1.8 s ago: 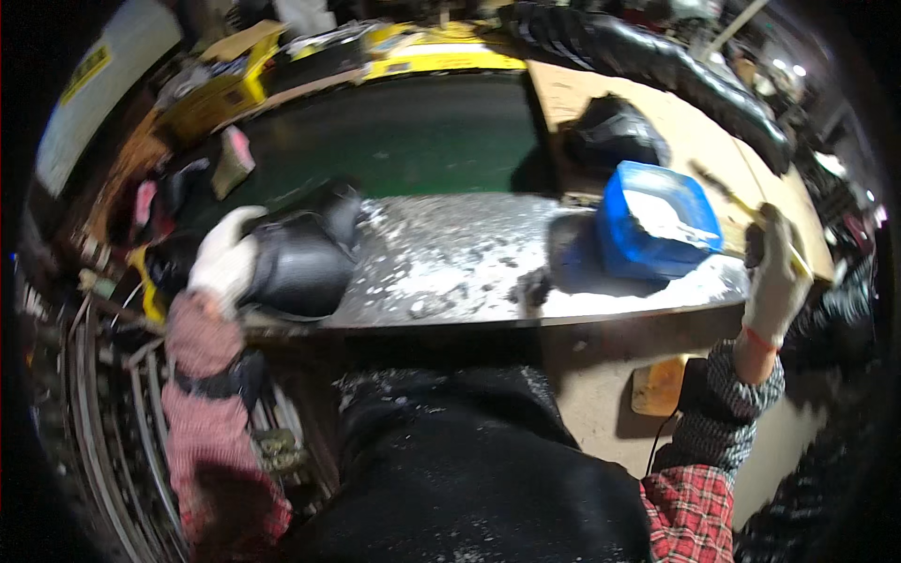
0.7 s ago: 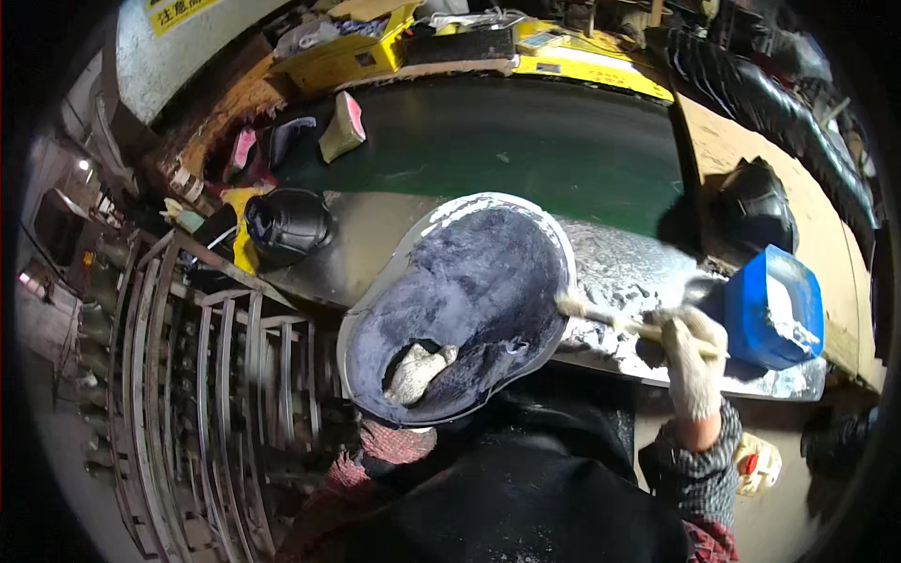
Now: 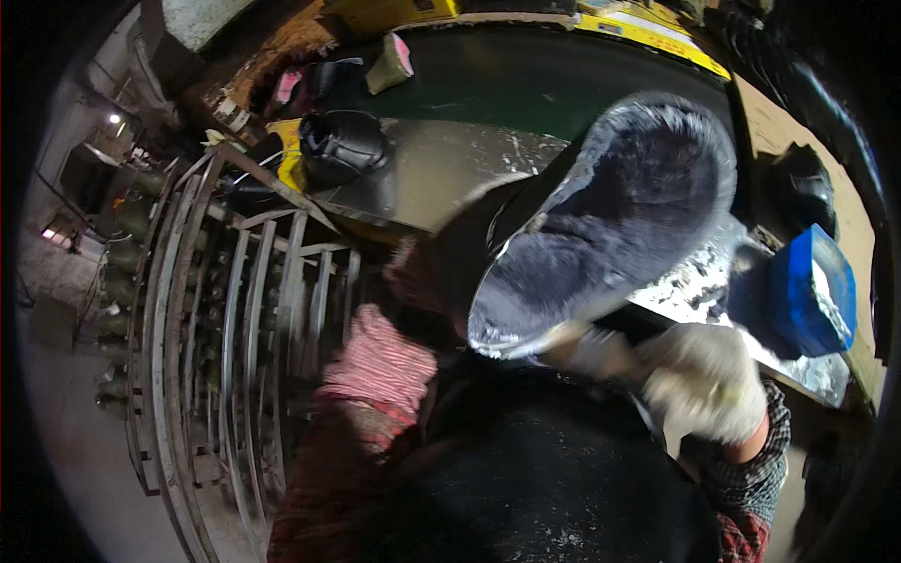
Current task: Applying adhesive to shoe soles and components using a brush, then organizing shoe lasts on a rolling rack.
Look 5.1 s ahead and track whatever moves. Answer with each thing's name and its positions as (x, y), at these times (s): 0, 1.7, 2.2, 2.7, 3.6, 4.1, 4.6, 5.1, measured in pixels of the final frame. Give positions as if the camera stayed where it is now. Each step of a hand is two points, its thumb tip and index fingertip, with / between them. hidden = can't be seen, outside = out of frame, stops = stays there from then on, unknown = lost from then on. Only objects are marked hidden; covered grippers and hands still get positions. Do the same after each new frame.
wooden-handled glue brush: (619, 359) (674, 286) (597, 299) (687, 276) (750, 292) (595, 337) (620, 302) (627, 240)
black fur-lined boot upper: (591, 232) (391, 60) stops
green shoe last with pink insole: hidden hidden (295, 392) (389, 334) (520, 269) (536, 273) (543, 271) (526, 264)
left hand: (519, 244)/(531, 225) (435, 196)/(445, 184) (325, 383)/(336, 381) (370, 365)/(394, 367) (478, 306)/(517, 315) (489, 308)/(528, 314) (484, 292)/(529, 300) (465, 301)/(505, 305)
right hand: (655, 381)/(648, 360) (702, 321)/(678, 301) (630, 309)/(625, 276) (702, 294)/(703, 272) (786, 311)/(784, 294) (667, 289)/(652, 281) (624, 295)/(614, 286) (646, 283)/(638, 258)

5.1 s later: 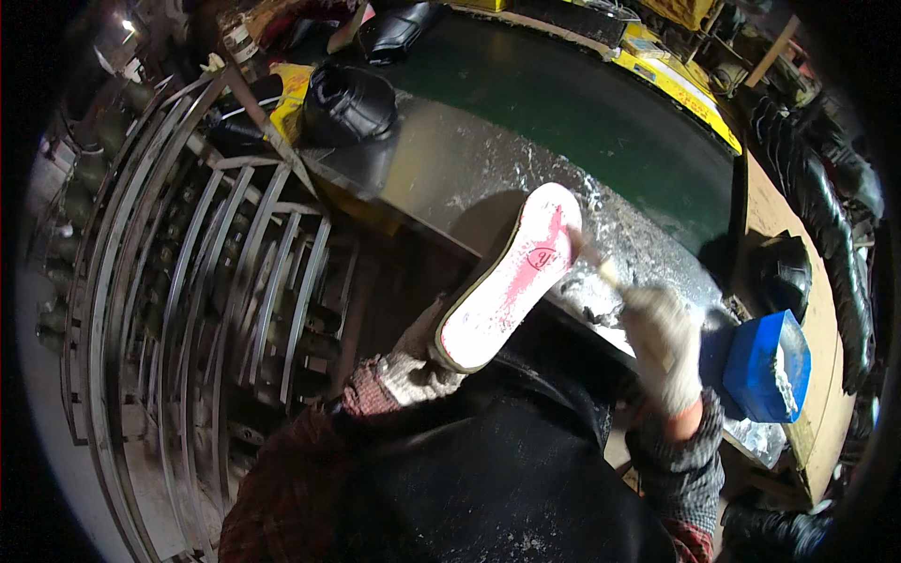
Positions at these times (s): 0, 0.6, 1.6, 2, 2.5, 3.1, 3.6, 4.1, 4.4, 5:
wooden-handled glue brush: (617, 279) (613, 306) (810, 402) (674, 273) (682, 241) (695, 370) (618, 409) (676, 311) (679, 336) (668, 309)
green shoe last with pink insole: (507, 279) (494, 47) stops
black fur-lined boot upper: (349, 104) (349, 104) (553, 245) (534, 291) (553, 284) (579, 278) (603, 267) (561, 262) (545, 192) (492, 50)
left hand: (435, 303)/(475, 314) (334, 57)/(309, 41) (505, 261)/(516, 247) (516, 288)/(529, 277) (495, 289)/(511, 278) (544, 244)/(563, 205) (543, 274)/(571, 247) (510, 288)/(526, 255) (458, 186)/(445, 145) (467, 117)/(473, 111)
right hand: (624, 323)/(624, 299) (626, 352)/(632, 327) (817, 407)/(817, 404) (688, 305)/(691, 283) (695, 257)/(694, 237) (716, 393)/(712, 379) (638, 422)/(629, 415) (682, 353)/(698, 328) (693, 369)/(695, 353) (699, 331)/(689, 318)

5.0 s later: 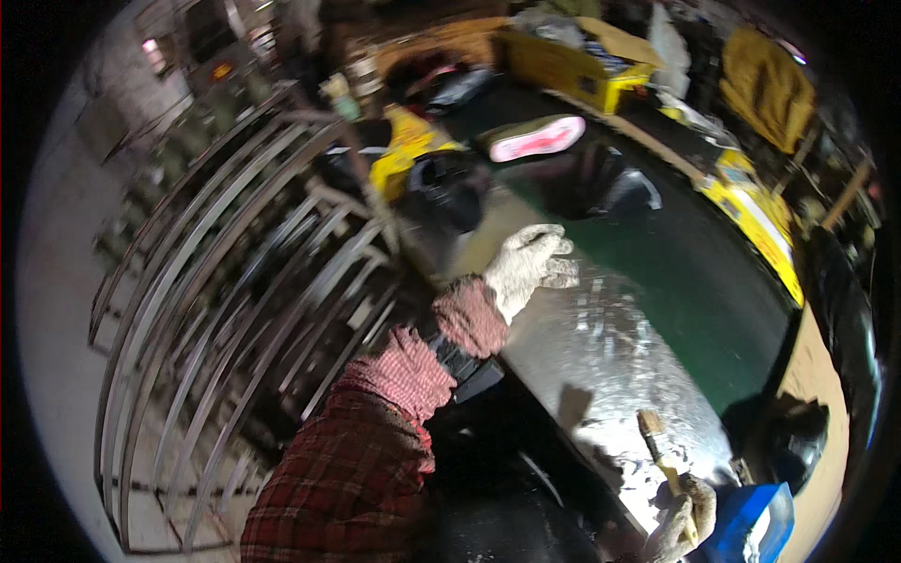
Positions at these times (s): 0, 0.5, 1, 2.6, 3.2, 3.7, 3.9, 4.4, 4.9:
wooden-handled glue brush: (667, 467) (572, 447) (583, 466) outside (565, 485) (564, 474) (511, 505) (668, 403) (585, 450)
green shoe last with pink insole: hidden (238, 430) hidden (513, 392) (526, 400) (540, 394) (540, 393) (521, 402) (540, 285)
green shoe last with pink insole: hidden hidden (323, 366) (350, 279) stops
left hand: (551, 237)/(559, 230) (260, 404)/(255, 399) (289, 354)/(295, 352) (459, 402)/(494, 421) (477, 406)/(510, 421) (474, 398)/(508, 418) (484, 395)/(521, 418) (473, 400)/(507, 416) (488, 285)/(508, 291)
right hand: (685, 495)/(684, 480) (602, 462)/(609, 440) (599, 484)/(603, 466) unknown

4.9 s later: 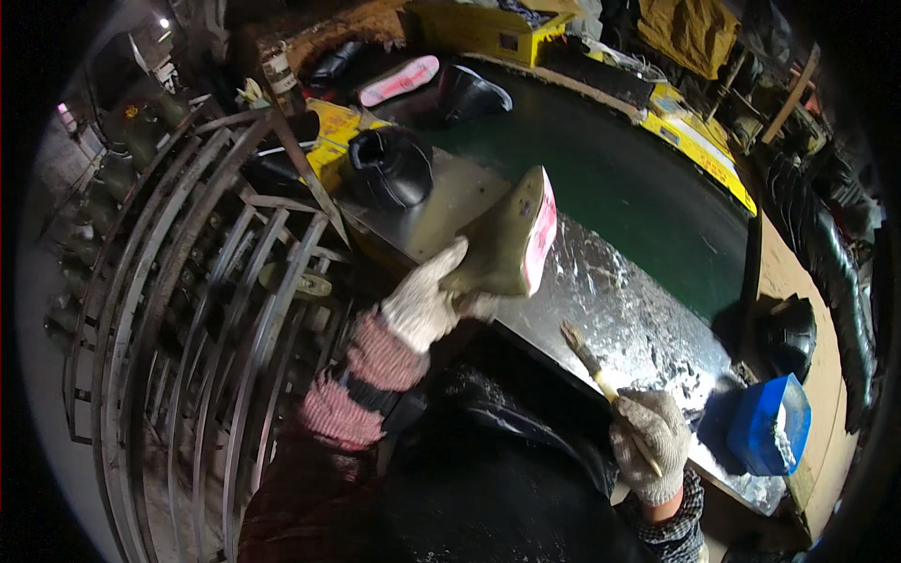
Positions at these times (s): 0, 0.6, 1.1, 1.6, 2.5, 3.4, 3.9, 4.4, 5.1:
wooden-handled glue brush: (605, 387) (621, 392) (796, 432) (734, 399) (578, 471) (717, 378) (682, 410) (648, 378) (621, 389)
green shoe last with pink insole: (507, 242) (441, 95) stops
black fur-lined boot upper: (390, 165) (414, 183) (510, 239) (574, 346) (614, 349) (574, 345) (562, 208) (502, 109) (502, 109)
green shoe last with pink insole: (298, 281) (298, 281) (298, 281) (298, 281) (298, 281) (298, 281) (298, 281) (298, 281) (334, 348)
left hand: (458, 251)/(479, 254) (381, 173)/(387, 158) (479, 278)/(476, 306) (535, 348)/(541, 365) (557, 348)/(567, 339) (520, 383)/(543, 341) (510, 219)/(527, 195) (420, 303)/(430, 295) (306, 359)/(341, 348)
right hand: (613, 431)/(618, 405) (626, 427)/(634, 404) (810, 424)/(805, 432) (739, 438)/(751, 418) (601, 485)/(598, 464) (720, 408)/(727, 397) (699, 435)/(696, 424) (684, 385)/(670, 380) (643, 409)/(642, 394)

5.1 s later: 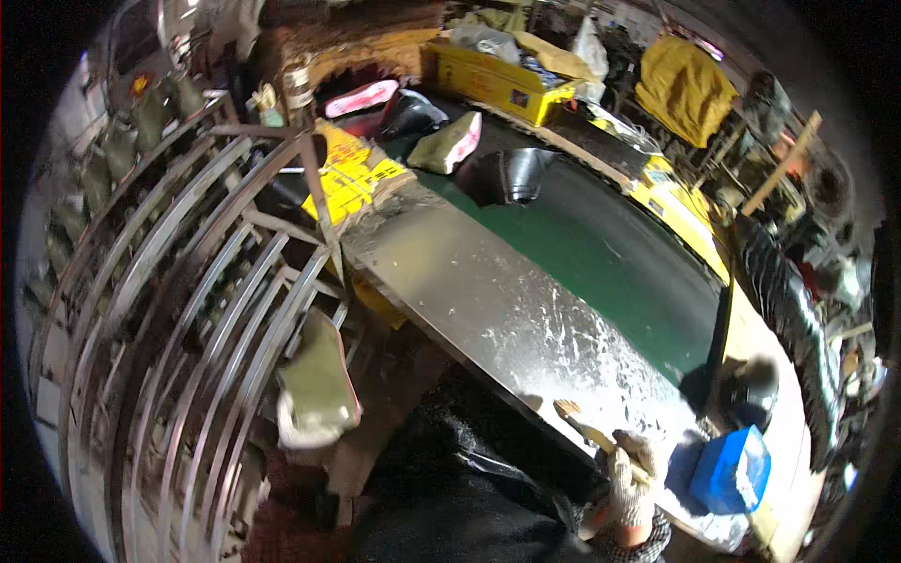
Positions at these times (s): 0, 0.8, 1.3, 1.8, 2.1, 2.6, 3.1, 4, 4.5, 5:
wooden-handled glue brush: (598, 438) (765, 480) (595, 364) (620, 342) (564, 419) (573, 415) (731, 374) (658, 342) (609, 322) (732, 459)
green shoe last with pink insole: (318, 377) (531, 409) (504, 397) (517, 400) (510, 394) (504, 400) (518, 359) (559, 190) stops
stack of black boot uppers: (750, 393) (750, 393) (750, 393) (750, 393) (750, 393) (750, 393) (750, 393) (717, 343) (408, 216) (419, 219)
left hand: (289, 385)/(325, 378) (483, 412)/(512, 402) (467, 402)/(503, 404) (460, 406)/(494, 405) (461, 408)/(496, 404) (453, 412)/(485, 403) (438, 353)/(473, 369) (539, 316)/(543, 298) (398, 210)/(402, 174) (312, 151)/(318, 117)
right hand: (618, 455)/(617, 442) (776, 478)/(770, 478) (607, 378)/(603, 365) (635, 338)/(627, 345) (588, 423)/(580, 420) (612, 421)/(605, 412) (750, 412)/(742, 403) (734, 323)/(742, 299) (607, 332)/(603, 327) (740, 485)/(743, 472)

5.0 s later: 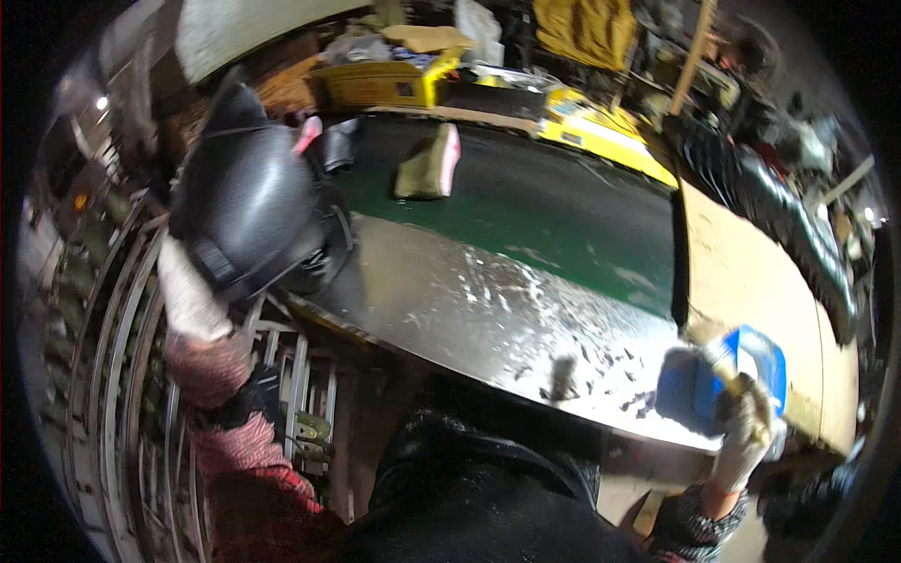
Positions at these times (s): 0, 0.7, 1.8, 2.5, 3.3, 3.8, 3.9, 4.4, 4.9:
wooden-handled glue brush: (725, 369) (771, 413) (517, 372) (661, 363) (595, 374) (620, 382) (627, 376) (565, 367) (547, 364)
black fur-lined boot upper: (246, 194) (467, 350) (512, 354) (497, 337) (516, 388) (446, 264) (448, 205) (430, 152) (430, 152)
left hand: (200, 226)/(201, 198) (458, 375)/(479, 353) (475, 402)/(502, 387) (481, 354)/(509, 341) (473, 396)/(499, 386) (407, 290)/(401, 268) (427, 253)/(419, 241) (384, 439)/(391, 441) (330, 419)/(326, 423)
right hand: (745, 395)/(744, 379) (787, 418)/(783, 420) (537, 384)/(528, 372) (667, 376)/(663, 372) (602, 400)/(603, 378) (646, 391)/(641, 389) (652, 382)/(646, 376) (600, 368)/(596, 349) (574, 366)/(581, 355)

